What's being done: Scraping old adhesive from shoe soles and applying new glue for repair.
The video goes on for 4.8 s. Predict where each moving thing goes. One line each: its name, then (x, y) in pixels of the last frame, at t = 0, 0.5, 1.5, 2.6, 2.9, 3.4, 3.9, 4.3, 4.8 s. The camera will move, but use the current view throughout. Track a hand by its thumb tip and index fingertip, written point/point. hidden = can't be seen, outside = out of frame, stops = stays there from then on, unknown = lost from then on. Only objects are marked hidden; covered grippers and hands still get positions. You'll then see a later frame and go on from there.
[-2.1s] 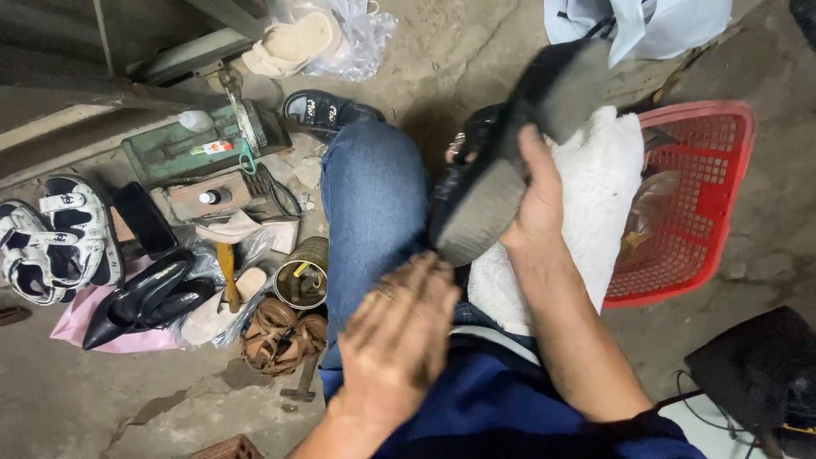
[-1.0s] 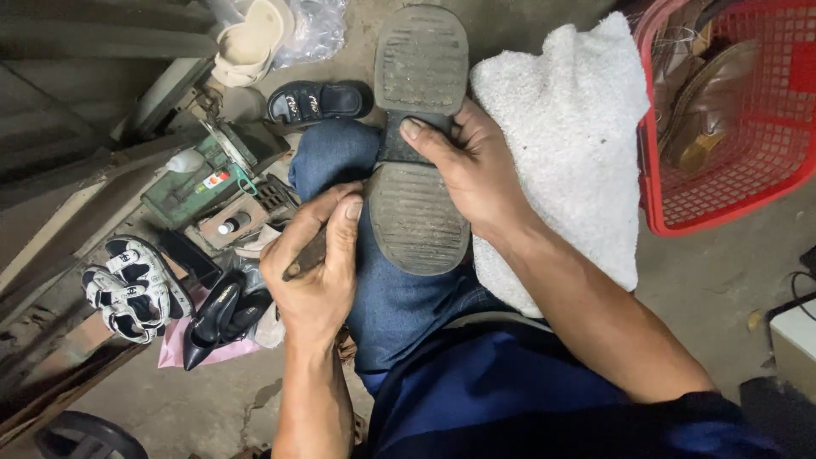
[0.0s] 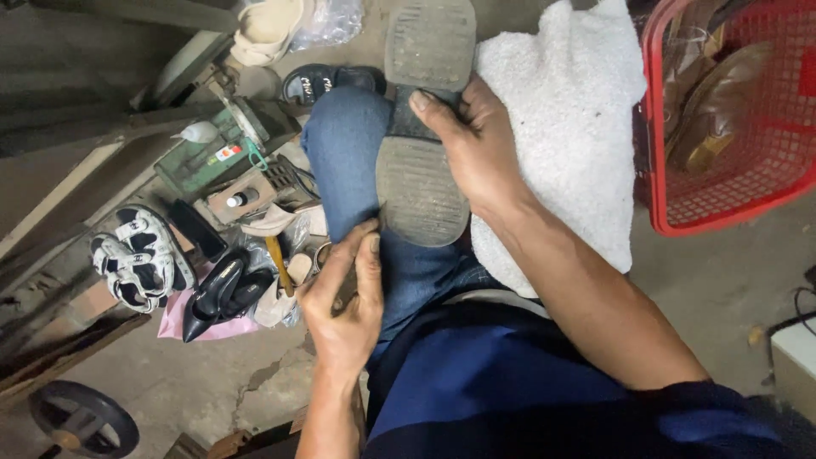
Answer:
black slide sandal with metal lettering: (426, 122) (467, 112) (522, 292) (456, 200) (451, 191) (422, 191) (423, 190) (421, 183) (421, 170)
flat steel cobbler's knife: (353, 270) (291, 352) (494, 214) (401, 224) (374, 217) (335, 207) (310, 176) (313, 165) (317, 142)
left hand: (373, 243)/(373, 223) (310, 310)/(334, 286) (567, 221)/(472, 268) (422, 260)/(411, 243) (435, 285)/(442, 248) (354, 180)/(365, 164) (324, 129)/(347, 126) (338, 119)/(352, 116) (344, 96)/(361, 94)
right hand: (415, 98)/(414, 70) (459, 74)/(457, 92) (553, 249)/(517, 175) (475, 146)/(472, 124) (478, 157)/(466, 132) (410, 109)/(425, 75) (408, 109)/(418, 79) (409, 105)/(421, 76) (414, 93)/(424, 67)

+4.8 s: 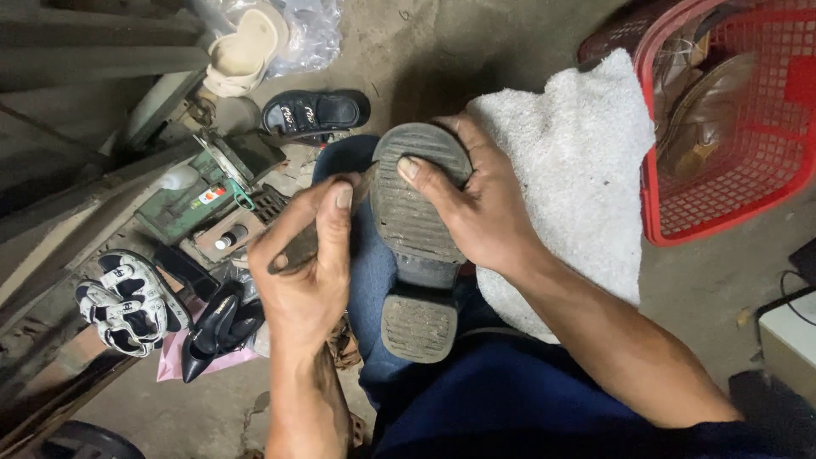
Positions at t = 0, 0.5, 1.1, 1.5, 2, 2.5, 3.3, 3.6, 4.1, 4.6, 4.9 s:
black slide sandal with metal lettering: (420, 242) (419, 247) (428, 251) (435, 255) (436, 254) (437, 252) (432, 252) (434, 255) (426, 260) (422, 255) (422, 253)
flat steel cobbler's knife: (311, 237) (326, 248) (365, 313) (388, 330) (394, 336) (396, 349) (377, 339) (391, 333) (353, 313) (335, 285) (341, 287)
left hand: (335, 187)/(353, 178) (362, 207)/(371, 189) (379, 281)/(380, 258) (397, 300)/(389, 275) (401, 308)/(394, 284) (406, 314)/(401, 295) (386, 300)/(388, 283) (403, 308)/(395, 286) (364, 279)/(365, 256) (356, 230)/(362, 217) (362, 235)/(373, 222)
right hand: (407, 165)/(415, 135) (404, 160)/(412, 141) (416, 166)/(426, 143) (422, 172)/(437, 147) (424, 174)/(437, 149) (424, 173)/(433, 148) (427, 171)/(434, 149) (426, 173)/(436, 147) (416, 178)/(424, 153) (407, 176)/(419, 149) (407, 175)/(420, 150)

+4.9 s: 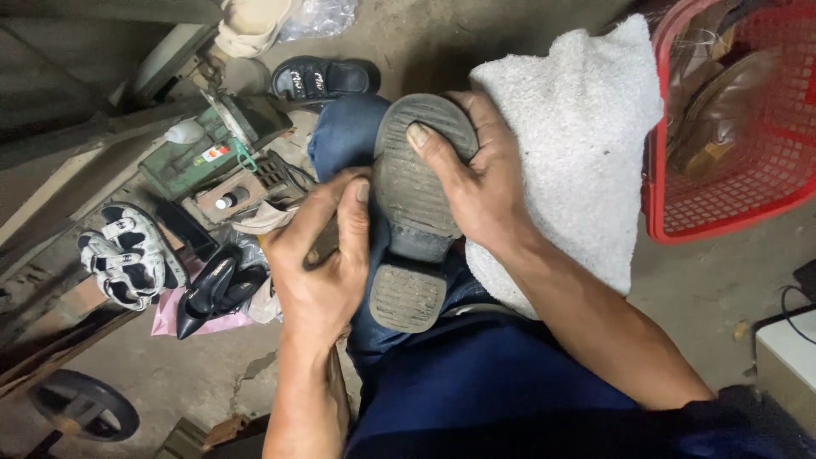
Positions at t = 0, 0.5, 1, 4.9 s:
black slide sandal with metal lettering: (417, 214) (427, 219) (529, 81) outside
black slide sandal with metal lettering: (325, 78) (325, 78) (325, 78) (672, 115)
flat steel cobbler's knife: (331, 235) (371, 295) (275, 270) hidden
yellow utility knife: (328, 267) (328, 267) hidden (299, 255)
left hand: (356, 184)/(368, 173) (379, 265)/(383, 245) (258, 259)/(275, 234) (315, 260)/(309, 260)
right hand: (408, 131)/(424, 108) (420, 132)/(432, 113) (521, 34)/outside outside

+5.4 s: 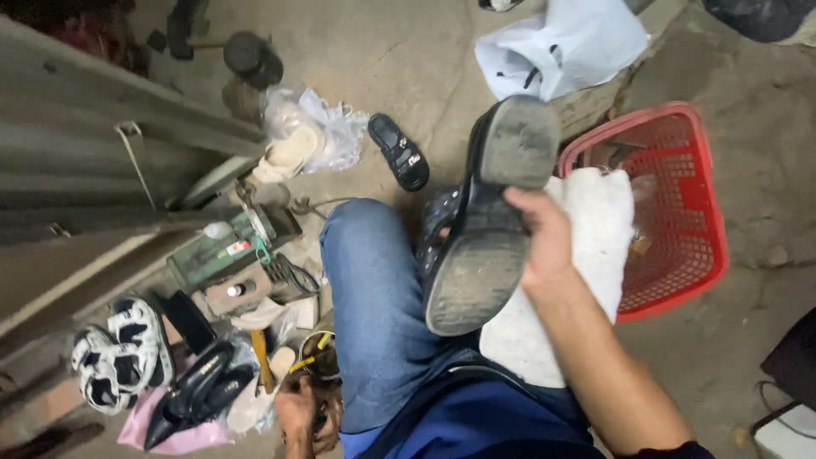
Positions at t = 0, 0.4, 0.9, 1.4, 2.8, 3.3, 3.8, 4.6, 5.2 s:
black slide sandal with metal lettering: (491, 217) (461, 254) (431, 230) (417, 219) (414, 212) (416, 213) (423, 219) (472, 209) (423, 215)
flat steel cobbler's knife: hidden (242, 355) (304, 318) (370, 280) (352, 280) (353, 309) (360, 346) (415, 326) (340, 326)
left hand: (302, 373)/(303, 375) (180, 375)/(226, 339) (404, 329)/(398, 313) (359, 289)/(365, 273) (378, 256)/(381, 246) (375, 287)/(378, 272) (375, 320)/(377, 306) (433, 363)/(424, 349) (362, 300)/(367, 283)
right hand: (509, 196)/(487, 184) (459, 247)/(454, 221) (430, 218)/(428, 197) (420, 211)/(419, 182) (409, 202)/(413, 173) (413, 204)/(416, 174) (419, 210)/(425, 179) (484, 203)/(465, 189) (421, 203)/(427, 189)

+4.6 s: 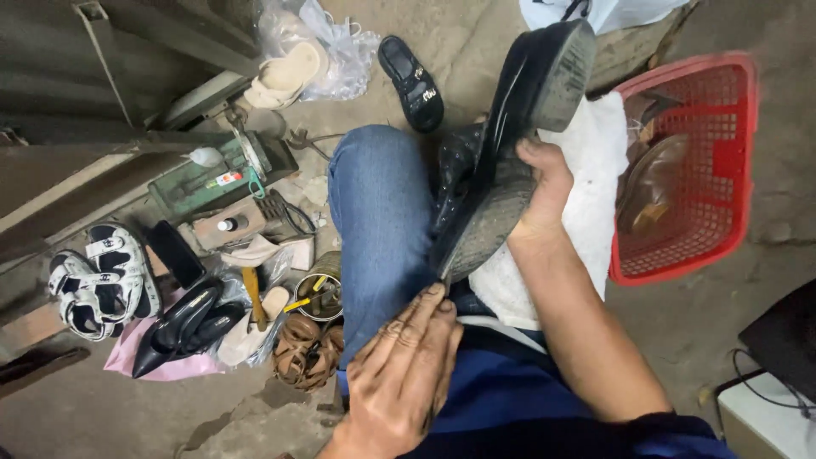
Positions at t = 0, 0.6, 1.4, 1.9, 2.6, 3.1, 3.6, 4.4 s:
black slide sandal with metal lettering: (507, 153) (449, 155) (444, 149) (443, 154) (457, 172) (515, 206) (508, 268) (467, 220)
flat steel cobbler's knife: (442, 280) (353, 273) (362, 227) (364, 272) (350, 256) (336, 237) hidden hidden
left hand: (459, 322)/(452, 306) (378, 246)/(385, 228) (391, 202)/(393, 187) (392, 246)/(391, 227) (345, 249)/(376, 285) (408, 250)/(382, 275) (435, 158)/(468, 178) (462, 257)/(449, 237)
right hand: (523, 147)/(502, 128) (449, 141)/(455, 125) (442, 138)/(443, 110) (443, 141)/(445, 112) (492, 141)/(466, 130) (570, 249)/(607, 220) (544, 229)/(511, 189) (485, 161)/(477, 154)

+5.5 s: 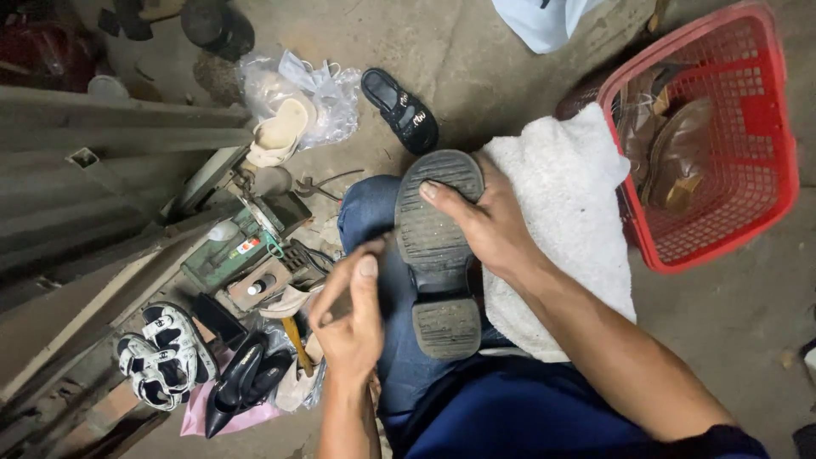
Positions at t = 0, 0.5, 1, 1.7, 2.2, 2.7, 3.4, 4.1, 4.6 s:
black slide sandal with metal lettering: (440, 254) (437, 249) (434, 249) (439, 255) (441, 261) (440, 260) (436, 255) (440, 256) (449, 270)
flat steel cobbler's knife: (351, 287) (341, 258) (353, 249) (392, 319) (414, 341) (374, 319) (354, 269) (377, 311) (410, 340)
left hand: (365, 263)/(378, 244) (359, 219)/(375, 209) (376, 210)/(390, 210) (396, 281)/(402, 266) (414, 305)/(415, 290) (379, 293)/(382, 277) (372, 226)/(383, 220) (390, 269)/(398, 263) (405, 307)/(410, 291)
right hand: (423, 189)/(437, 172) (414, 183)/(429, 170) (412, 179)/(429, 171) (419, 180)/(439, 179) (427, 184)/(446, 183) (431, 190)/(444, 177) (422, 187)/(437, 177) (425, 182)/(442, 179) (433, 192)/(450, 195)

